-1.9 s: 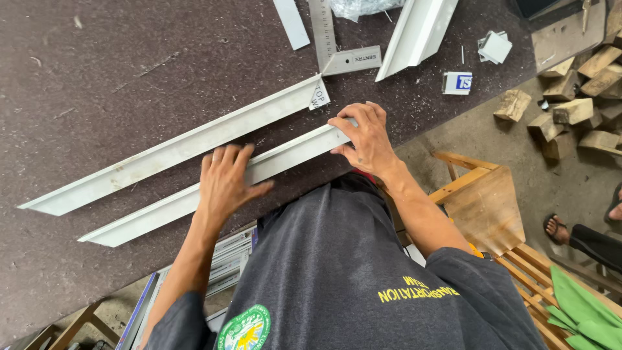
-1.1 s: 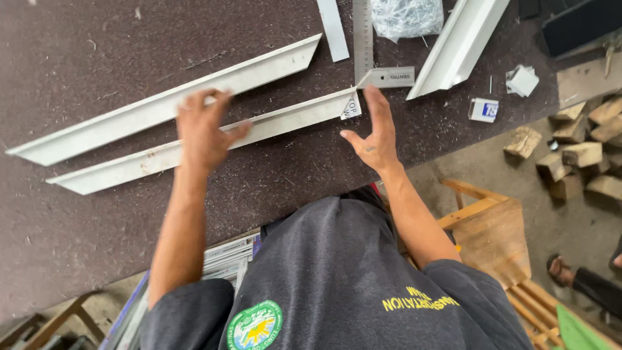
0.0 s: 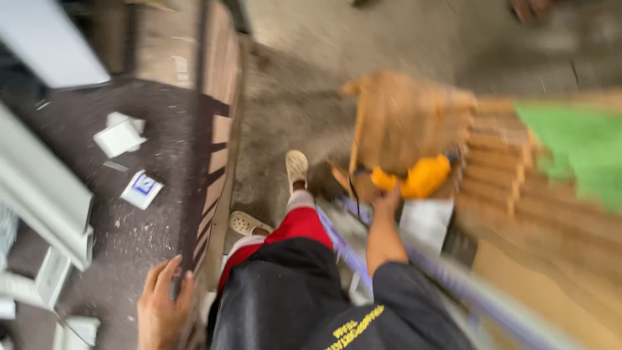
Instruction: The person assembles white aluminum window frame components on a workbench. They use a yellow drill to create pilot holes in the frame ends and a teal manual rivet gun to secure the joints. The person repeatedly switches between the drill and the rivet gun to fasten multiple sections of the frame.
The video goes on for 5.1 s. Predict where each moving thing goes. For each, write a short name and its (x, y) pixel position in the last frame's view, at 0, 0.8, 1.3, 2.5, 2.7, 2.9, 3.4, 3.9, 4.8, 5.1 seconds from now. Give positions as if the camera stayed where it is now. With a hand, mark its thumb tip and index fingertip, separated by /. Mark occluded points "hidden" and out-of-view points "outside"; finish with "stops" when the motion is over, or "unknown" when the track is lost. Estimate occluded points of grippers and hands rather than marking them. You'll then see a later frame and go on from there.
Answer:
stained white aluminum frame profile: outside outside (61, 247) outside outside outside outside outside (1, 275) (17, 269)
yellow corded drill: (423, 178) (450, 343) (552, 272) (215, 215) (208, 213) (232, 200) (222, 197) (228, 200) (282, 164) (183, 84)
left hand: (186, 272)/(174, 256) (243, 172)/(241, 156) (243, 171)/(214, 143) (247, 171)/(217, 150) (245, 171)/(217, 150) (245, 173)/(217, 152) (243, 173)/(214, 152) (241, 172)/(211, 151) (234, 174)/(204, 153) (233, 174)/(202, 151)
right hand: (407, 169)/(392, 163) (452, 346)/(439, 319) (478, 281)/(503, 248) (311, 265)/(291, 187) (300, 261)/(282, 183) (319, 250)/(312, 168) (309, 239)/(295, 165) (313, 245)/(297, 164) (351, 219)/(377, 149) (280, 109)/(280, 79)

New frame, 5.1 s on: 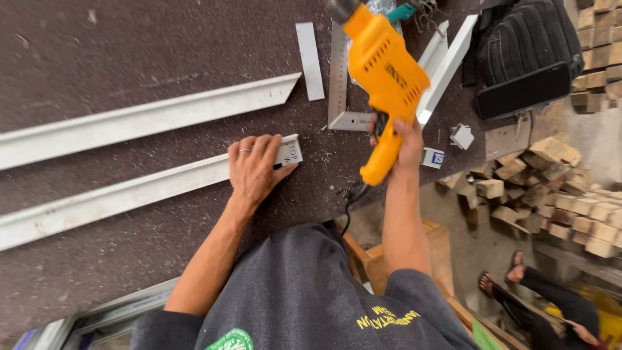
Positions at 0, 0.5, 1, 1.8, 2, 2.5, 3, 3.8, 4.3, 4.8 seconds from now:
stained white aluminum frame profile: (131, 192) (137, 194) (129, 198) (131, 203) (129, 202) (127, 203) (125, 201) (147, 206) (133, 201) (132, 197)
yellow corded drill: (389, 73) outside (323, 68) stops
teal-handled rivet gun: (403, 12) (403, 12) (403, 12) (403, 12) (403, 12) (403, 12) (403, 12) (403, 12) outside (505, 40)
left hand: (295, 167)/(278, 136) (289, 161)/(271, 132) (302, 172)/(288, 143) (310, 168)/(298, 141) stops
right hand: (398, 121)/(390, 101) (338, 4)/(324, 1) (372, 68)/(372, 53) (359, 50)/(360, 45) (361, 47)/(367, 47) (363, 45)/(367, 45) (319, 148)/(322, 146) (325, 145)/(330, 132) outside (493, 59)/(561, 27)

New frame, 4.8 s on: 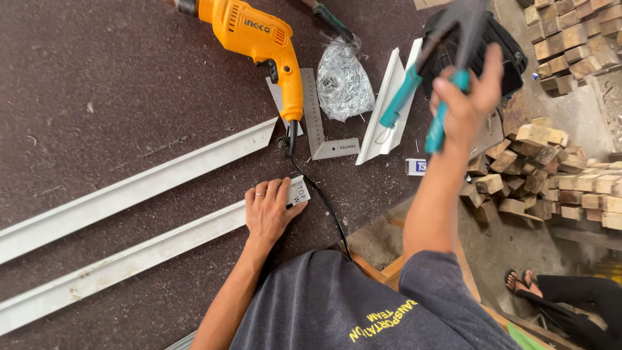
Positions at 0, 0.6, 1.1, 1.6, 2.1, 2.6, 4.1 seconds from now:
stained white aluminum frame profile: (141, 255) (162, 247) (163, 244) (165, 241) (165, 240) (159, 239) (161, 237)
teal-handled rivet gun: (445, 68) (335, 218) (337, 223) (343, 219) (331, 220) (325, 232) (337, 231)
left hand: (304, 202)/(286, 179) (306, 199)/(291, 174) (314, 199)/(297, 174) (314, 198)/(298, 172) (315, 201)/(298, 174) (313, 185)/(303, 171) (307, 184)/(303, 174)
right hand: (444, 83)/(499, 47) (374, 227)/(350, 193) (368, 225)/(354, 186) (370, 222)/(358, 181) (364, 209)/(362, 177) (358, 233)/(353, 181) (401, 260)/(377, 225)

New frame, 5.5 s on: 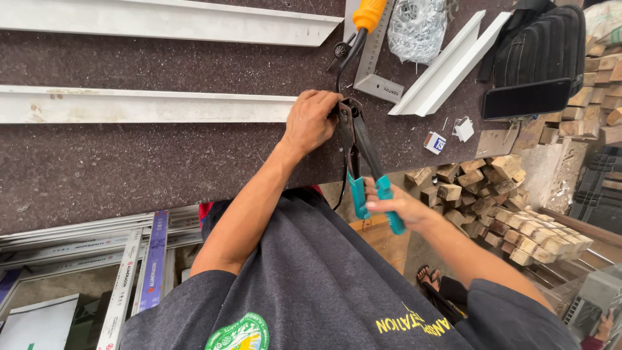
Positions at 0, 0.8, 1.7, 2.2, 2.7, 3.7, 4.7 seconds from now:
stained white aluminum frame profile: (146, 107) (166, 115) (169, 112) (165, 113) (173, 101) (168, 92) (166, 92)
yellow corded drill: (370, 13) (370, 13) (370, 13) (434, 53) (511, 101) (453, 117) (435, 106)
teal-handled rivet gun: (364, 160) (441, 191) (417, 148) stops
left hand: (335, 112)/(339, 97) (329, 130)/(332, 80) (333, 124)/(329, 88) (327, 126)/(323, 88) (326, 119)/(324, 84) stops
right hand: (370, 206)/(362, 180) (457, 231)/(449, 213) unknown

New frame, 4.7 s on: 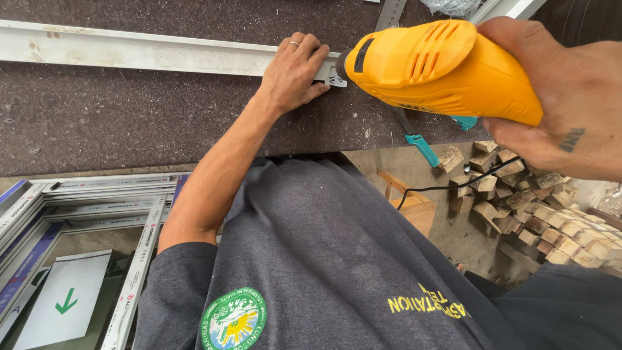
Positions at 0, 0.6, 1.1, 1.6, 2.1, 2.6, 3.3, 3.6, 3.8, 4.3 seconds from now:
stained white aluminum frame profile: (146, 52) (146, 53) (145, 57) (135, 53) (141, 58) (156, 68) (143, 73) (135, 77) (135, 78) (155, 76)
yellow corded drill: (432, 70) (441, 67) (427, 66) outside outside outside stops
teal-handled rivet gun: (416, 131) (416, 131) (416, 131) (416, 131) (416, 131) (416, 131) (416, 131) (416, 131) (416, 131) (423, 92)
left hand: (325, 88)/(326, 48) (325, 89)/(326, 49) (322, 92)/(322, 53) (326, 89)/(326, 47) (324, 86)/(322, 44) (321, 89)/(318, 47) (322, 90)/(319, 47) (319, 90)/(317, 47) (320, 88)/(316, 47) (321, 88)/(323, 60)
right hand: (493, 116)/(481, 29) (492, 112)/(480, 29) (480, 116)/(464, 30) (556, 11)/outside outside outside (339, 68)/(333, 61) (331, 64)/(334, 47) (328, 63)/(326, 47) (394, 122)/(424, 80)

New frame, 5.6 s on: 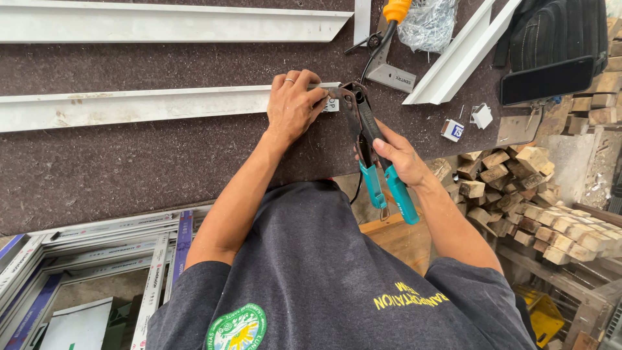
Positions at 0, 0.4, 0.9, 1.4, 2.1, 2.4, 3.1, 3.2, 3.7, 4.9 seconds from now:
stained white aluminum frame profile: (151, 104) (151, 103) (146, 99) (148, 97) (130, 93) (127, 95) (132, 94) (134, 93) (132, 92) (138, 96)
teal-handled rivet gun: (371, 146) (372, 145) (365, 145) (365, 149) (355, 152) (353, 149) (356, 152) (367, 148) (355, 148) (446, 204)
left hand: (326, 99)/(321, 97) (325, 100)/(322, 94) (332, 102)/(333, 85) (330, 102)/(330, 88) (329, 96)/(329, 86) (325, 96)/(329, 86) (323, 98)/(327, 87) (323, 98)/(326, 89) (324, 98)/(329, 88) (331, 109)/(329, 64)
right hand: (376, 142)/(361, 120) (374, 139)/(359, 118) (367, 159)/(366, 131) (374, 191)/(362, 177) (357, 195)/(351, 178) (348, 195)/(347, 172) (362, 198)/(354, 157) (371, 198)/(359, 160) (354, 195)/(349, 166) (467, 252)/(458, 232)

